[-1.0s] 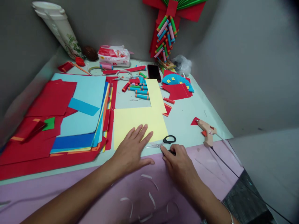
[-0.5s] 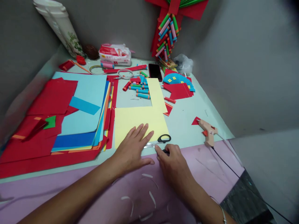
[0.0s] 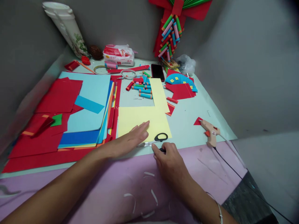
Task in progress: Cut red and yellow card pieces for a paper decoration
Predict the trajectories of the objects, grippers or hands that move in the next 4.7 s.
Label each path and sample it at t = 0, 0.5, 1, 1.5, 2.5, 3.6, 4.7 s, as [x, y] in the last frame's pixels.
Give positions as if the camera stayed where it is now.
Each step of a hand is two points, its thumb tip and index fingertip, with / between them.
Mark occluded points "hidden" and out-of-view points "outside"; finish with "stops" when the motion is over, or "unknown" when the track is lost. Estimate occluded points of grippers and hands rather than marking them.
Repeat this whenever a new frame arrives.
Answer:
black-handled scissors: [155, 142] [151, 145] [145, 145] [137, 144] [165, 130] [110, 98] [110, 98]
yellow card strip: [159, 95] [159, 95] [159, 95] [159, 95] [159, 95] [156, 95] [137, 136]
left hand: [147, 134]/[149, 123] [143, 129]/[147, 120] [143, 128]/[149, 120] [140, 128]/[150, 119] [137, 128]/[137, 119] [141, 141]/[137, 128] [126, 144]/[125, 130]
right hand: [160, 155]/[152, 145] [156, 157]/[148, 147] [154, 159]/[143, 147] [146, 159]/[136, 148] [173, 141]/[166, 132] [158, 96]/[163, 88] [155, 131]/[145, 130]

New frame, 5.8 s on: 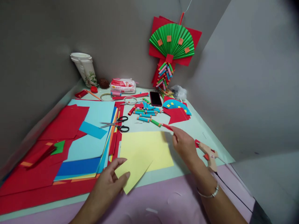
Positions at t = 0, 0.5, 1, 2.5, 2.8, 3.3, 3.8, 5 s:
yellow card strip: [135, 168] [130, 167] hidden [145, 153] [147, 156] [150, 149] stops
red card piece with orange edges: [169, 128] [142, 163] [144, 159] [125, 159] [127, 160] [129, 163] [128, 162] [129, 160]
right hand: [175, 137]/[167, 128] [155, 164]/[143, 160] [155, 167]/[147, 158] [140, 162]/[139, 167] [144, 161]/[144, 158] [141, 158]/[141, 168] [142, 157]/[138, 163] [143, 157]/[141, 162]

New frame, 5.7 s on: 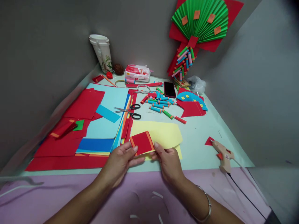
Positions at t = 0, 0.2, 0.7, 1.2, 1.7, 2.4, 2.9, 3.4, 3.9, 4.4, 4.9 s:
yellow card strip: [160, 138] [161, 137] [160, 140] [160, 140] [160, 140] [161, 140] [164, 141] [162, 141] [155, 142] [142, 149] [156, 150]
red card piece with orange edges: [142, 143] [142, 144] [142, 145] [142, 145] [143, 145] [143, 145] [144, 145] [143, 146] [142, 146] [157, 138] [144, 149]
left hand: [141, 146]/[142, 143] [141, 147]/[143, 143] [142, 147]/[143, 147] [142, 147]/[143, 147] [143, 147]/[143, 147] [141, 146]/[143, 143] [142, 147]/[142, 148] [139, 146]/[140, 147] [140, 145]/[136, 151] [139, 145]/[132, 155] [141, 148]/[136, 158]
right hand: [154, 143]/[150, 148] [154, 143]/[150, 147] [152, 145]/[150, 148] [152, 145]/[150, 149] [152, 145]/[150, 149] [152, 145]/[151, 150] [154, 146]/[155, 152] [153, 146]/[153, 154] [150, 160]/[154, 161] [163, 135]/[163, 136] [147, 140]/[146, 140]

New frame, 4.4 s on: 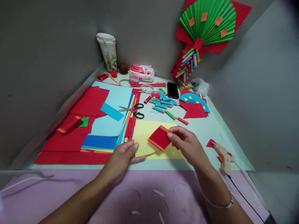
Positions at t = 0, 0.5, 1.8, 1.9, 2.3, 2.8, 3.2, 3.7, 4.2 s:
yellow card strip: [146, 148] [159, 149] [158, 141] [159, 140] [162, 141] [163, 143] [162, 142] [162, 141] [164, 149]
red card piece with orange edges: [160, 138] [147, 148] [146, 148] [146, 149] [145, 146] [146, 143] [147, 143] [148, 145] [149, 148]
left hand: [143, 144]/[135, 153] [145, 147]/[139, 156] [146, 150]/[146, 151] [145, 150]/[147, 151] [143, 149]/[146, 150] [141, 147]/[143, 141] [142, 145]/[144, 143] [143, 145]/[143, 147] [144, 148]/[142, 151]
right hand: [166, 135]/[166, 136] [150, 139]/[149, 139] [150, 142]/[148, 133] [151, 143]/[149, 137] [150, 141]/[152, 143] [153, 143]/[153, 143] [152, 141]/[153, 142] [153, 140]/[154, 140] [158, 140]/[157, 142]

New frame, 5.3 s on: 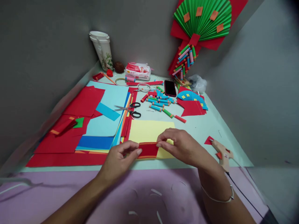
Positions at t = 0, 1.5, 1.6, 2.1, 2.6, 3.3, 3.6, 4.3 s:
black-handled scissors: [129, 109] [127, 109] [127, 109] [159, 121] [157, 144] [153, 180] stops
yellow card strip: [164, 152] [154, 150] stops
red card piece with orange edges: [148, 151] [139, 152] stops
left hand: [142, 150]/[140, 153] [140, 146]/[142, 145] [139, 146]/[141, 145] [141, 146]/[143, 144] [141, 147]/[140, 145] [140, 148]/[138, 146] stops
right hand: [159, 143]/[158, 146] [132, 113]/[128, 107] [133, 113]/[129, 108] [159, 128]/[156, 118] unknown

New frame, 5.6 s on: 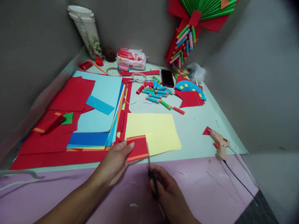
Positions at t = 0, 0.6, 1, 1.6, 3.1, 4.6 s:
black-handled scissors: [150, 170] [150, 169] [150, 165] [150, 164] [151, 177] [140, 197]
yellow card strip: [155, 144] [155, 143] [155, 144] [156, 144] [161, 142] [161, 142]
red card piece with orange edges: [138, 148] [137, 148] [138, 149] [138, 150] [130, 141] [156, 139]
left hand: [138, 143]/[140, 139] [138, 142]/[139, 140] [139, 142]/[141, 139] [140, 144]/[142, 139] [131, 137]/[133, 132] [140, 137]/[133, 119]
right hand: [148, 180]/[146, 169] [148, 180]/[145, 168] [148, 177]/[145, 166] [148, 174]/[146, 164] [152, 190]/[146, 177] [165, 134]/[166, 139]

